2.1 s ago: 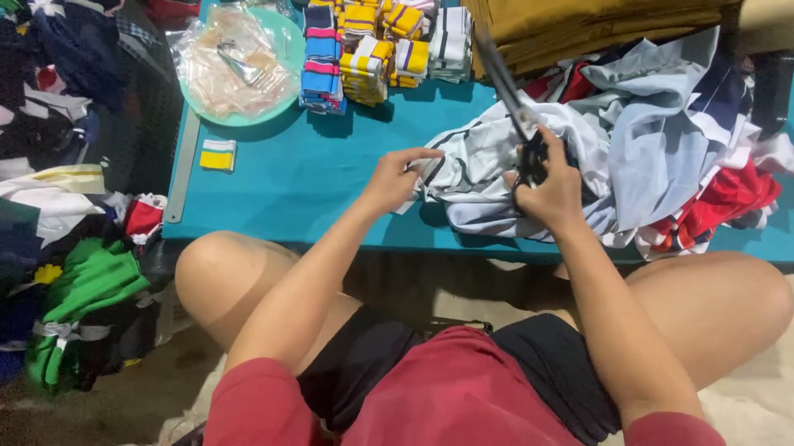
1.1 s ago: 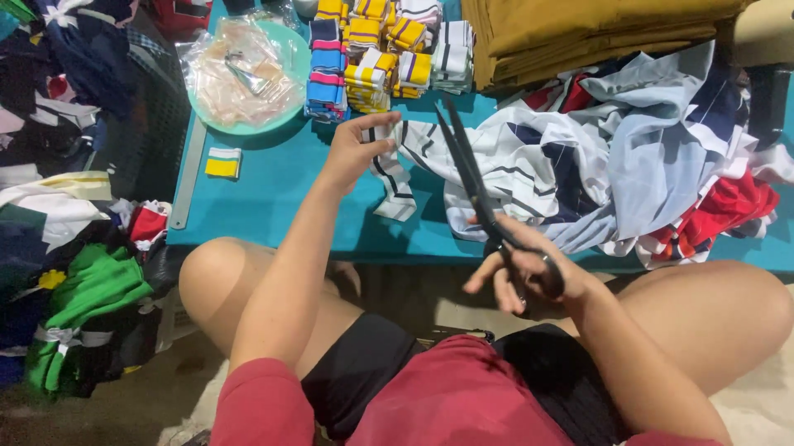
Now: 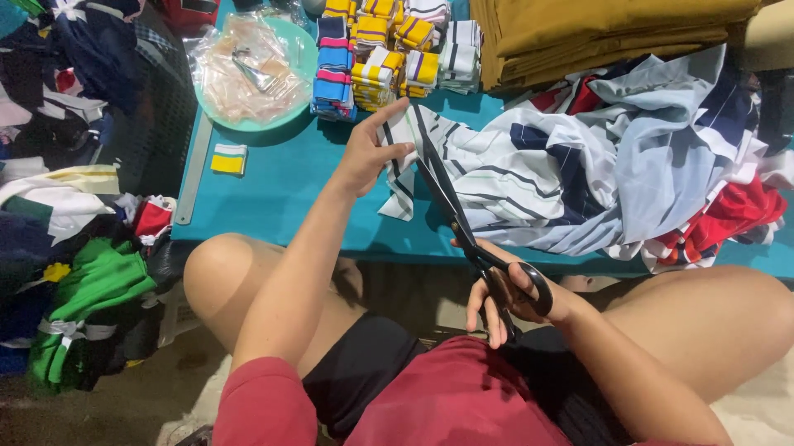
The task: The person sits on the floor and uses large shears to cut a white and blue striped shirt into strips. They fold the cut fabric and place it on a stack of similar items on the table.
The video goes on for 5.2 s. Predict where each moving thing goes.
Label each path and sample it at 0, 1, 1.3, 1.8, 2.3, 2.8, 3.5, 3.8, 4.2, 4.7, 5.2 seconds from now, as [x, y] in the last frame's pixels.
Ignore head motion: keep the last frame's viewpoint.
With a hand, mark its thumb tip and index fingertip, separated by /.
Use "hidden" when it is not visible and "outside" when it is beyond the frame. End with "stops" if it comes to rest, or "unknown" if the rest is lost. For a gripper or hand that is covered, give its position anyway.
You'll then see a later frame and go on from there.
left hand: [419, 155]/[408, 103] [438, 180]/[424, 115] [440, 185]/[426, 118] [444, 187]/[427, 118] [432, 169]/[423, 113] [431, 166]/[421, 113] [440, 178]/[425, 112] [443, 181]/[425, 110] [443, 183]/[424, 111] [439, 175]/[420, 111] [440, 173]/[420, 106]
right hand: [519, 263]/[451, 235] [467, 282]/[448, 235] [461, 286]/[448, 237] stops

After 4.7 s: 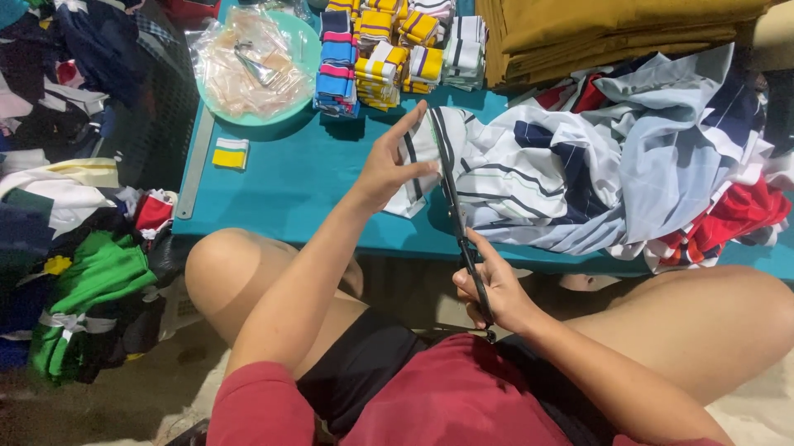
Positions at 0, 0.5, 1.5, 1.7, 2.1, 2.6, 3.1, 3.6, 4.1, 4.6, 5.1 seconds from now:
large black shears: [459, 228] [458, 228] [457, 226] [457, 226] [458, 225] [455, 229] [455, 227] [454, 227] [463, 228] [496, 223] [586, 161]
left hand: [443, 171]/[426, 106] [444, 168]/[425, 100] [448, 182]/[422, 100] [446, 181]/[421, 99] [448, 182]/[422, 99] [425, 144]/[419, 102] [439, 171]/[413, 95] [437, 175]/[410, 96] [431, 154]/[419, 105] [401, 139]/[419, 120] [423, 155]/[449, 141]
right hand: [454, 279]/[459, 233] [459, 280]/[461, 234] [454, 281]/[458, 233] [455, 280]/[459, 231] [450, 283]/[460, 231] [452, 280]/[458, 234] [456, 285]/[457, 237] [453, 281]/[457, 233] [462, 279]/[469, 233] [509, 292]/[505, 228] [547, 222]/[582, 176]

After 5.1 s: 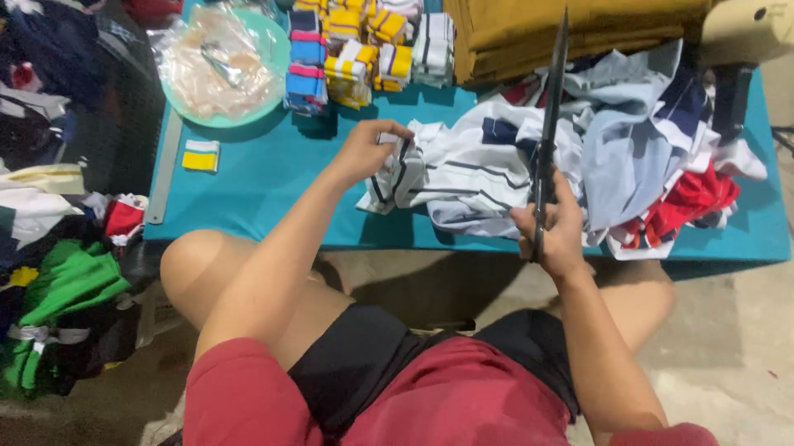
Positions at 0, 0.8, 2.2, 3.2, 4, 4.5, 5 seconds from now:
large black shears: [546, 151] [482, 149] [461, 151] [502, 149] [465, 156] [626, 65] [568, 129]
white shirt with dark blue stripes: [466, 170] [439, 168] [424, 167] [435, 168] [423, 187] [471, 142] [475, 141]
left hand: [392, 149]/[417, 135] [379, 206]/[402, 191] [372, 197]/[391, 183] [357, 153]/[356, 118] [370, 160]/[363, 140] [386, 95]/[376, 105] [399, 208]/[401, 201]
right hand: [512, 211]/[543, 166] [455, 196]/[491, 163] [454, 209]/[480, 164] [489, 202]/[506, 140] [457, 206]/[477, 158] [588, 133]/[642, 72] [520, 170]/[580, 134]

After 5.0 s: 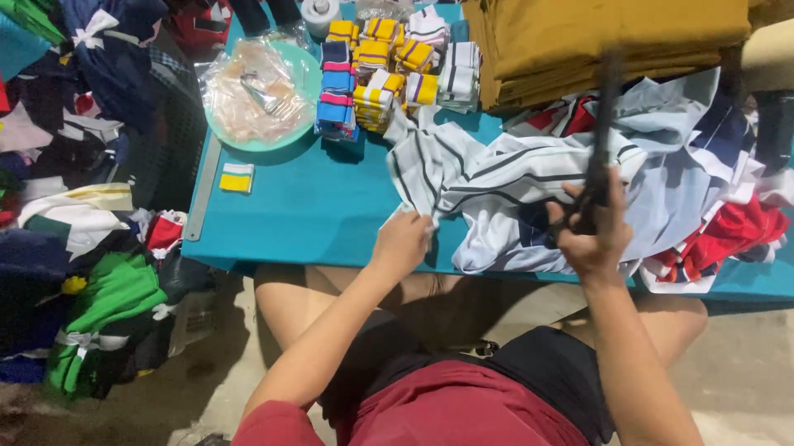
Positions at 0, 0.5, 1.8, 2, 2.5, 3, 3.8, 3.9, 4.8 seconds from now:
large black shears: [599, 161] [559, 155] [584, 155] [584, 155] [582, 152] [576, 150] [576, 155] [577, 153] [503, 256]
white shirt with dark blue stripes: [502, 171] [488, 187] [482, 181] [480, 182] [478, 178] [476, 180] [475, 182] [474, 180] [500, 192]
left hand: [425, 234]/[427, 227] [453, 147]/[441, 146] [427, 160]/[432, 152] [393, 129]/[398, 130] [411, 204]/[403, 204] [426, 204]/[421, 180] [426, 205]/[439, 199] [417, 200]/[432, 190] [424, 180]/[433, 170]
right hand: [549, 201]/[613, 167] [530, 201]/[568, 167] [535, 193]/[586, 172] [535, 194]/[585, 172] [533, 192]/[583, 170] [531, 195]/[579, 172] [531, 196]/[578, 175] [531, 196]/[579, 174] [525, 313]/[505, 274]

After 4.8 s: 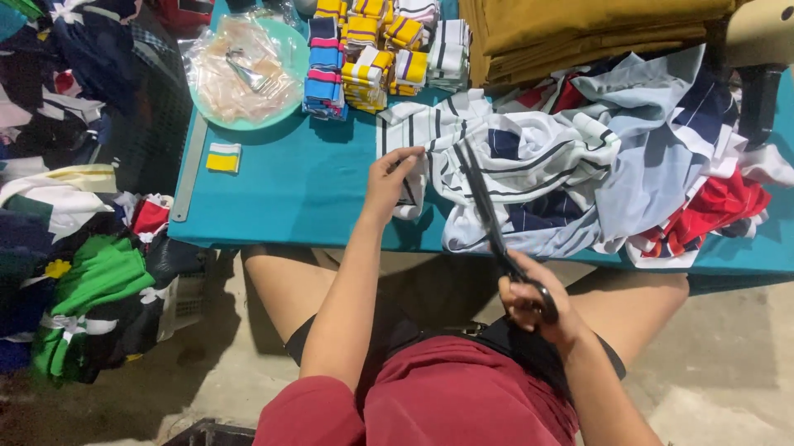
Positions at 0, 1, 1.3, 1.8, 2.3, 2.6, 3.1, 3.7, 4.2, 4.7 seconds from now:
large black shears: [493, 230] [462, 238] [459, 235] [455, 238] [456, 241] [456, 241] [459, 241] [459, 235] [456, 238] [452, 241]
left hand: [414, 155]/[423, 146] [434, 175]/[428, 134] [442, 192]/[432, 137] [445, 199]/[431, 139] [443, 188]/[433, 142] [441, 182]/[432, 146] [447, 180]/[439, 141] [443, 175]/[436, 135] [443, 188]/[437, 138] [440, 191]/[433, 142]
right hand: [513, 285]/[495, 248] [488, 293]/[461, 262] [476, 295]/[456, 256] [463, 295]/[453, 258] [458, 294]/[454, 259] [461, 293]/[453, 259] [462, 292]/[451, 264] [466, 289]/[452, 260] [457, 294]/[445, 263] [449, 294]/[442, 268]

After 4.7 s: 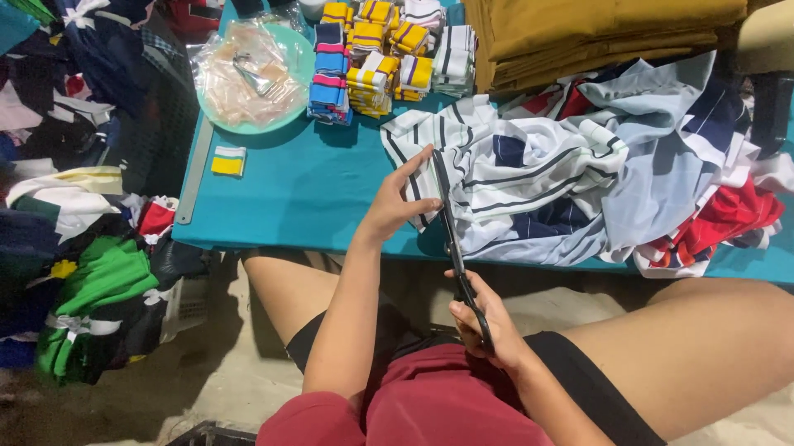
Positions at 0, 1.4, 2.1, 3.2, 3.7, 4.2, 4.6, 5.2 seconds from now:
left hand: [442, 200]/[436, 150] [447, 210]/[430, 149] [443, 199]/[434, 150] [435, 196]/[430, 150] [443, 201]/[434, 149] [442, 204]/[433, 150] [430, 180]/[429, 146] [439, 202]/[427, 144]

